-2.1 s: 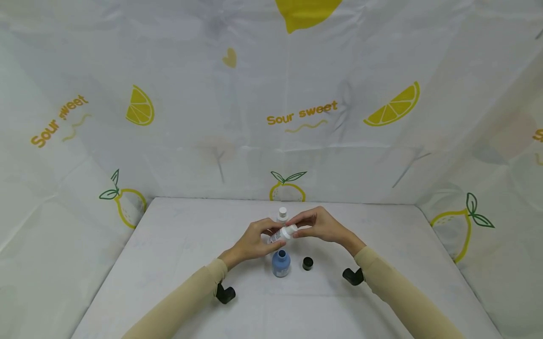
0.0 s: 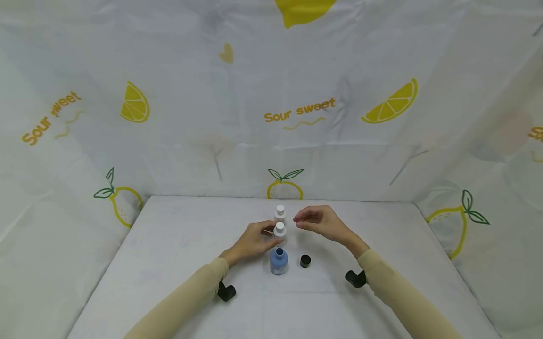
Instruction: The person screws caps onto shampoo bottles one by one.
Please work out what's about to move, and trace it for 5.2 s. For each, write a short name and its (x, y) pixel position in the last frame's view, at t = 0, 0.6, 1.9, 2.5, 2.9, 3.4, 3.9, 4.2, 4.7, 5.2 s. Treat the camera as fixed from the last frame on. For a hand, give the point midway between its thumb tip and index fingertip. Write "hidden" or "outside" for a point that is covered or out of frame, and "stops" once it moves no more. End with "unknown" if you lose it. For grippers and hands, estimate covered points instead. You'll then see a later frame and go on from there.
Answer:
blue shampoo bottle: (279, 262) (279, 262) (279, 262) (278, 260) (276, 253) stops
black screw cap: (305, 261) (305, 261) (305, 261) (305, 261) (306, 258) (304, 243) (296, 241) (296, 242) (291, 243) (288, 243)
left hand: (288, 236) (283, 236) (284, 261) (283, 259) (282, 254) stops
right hand: (302, 224) (305, 230) (312, 255) (312, 261) (312, 261) (309, 245) (299, 244) (296, 246) (293, 246) (289, 248)

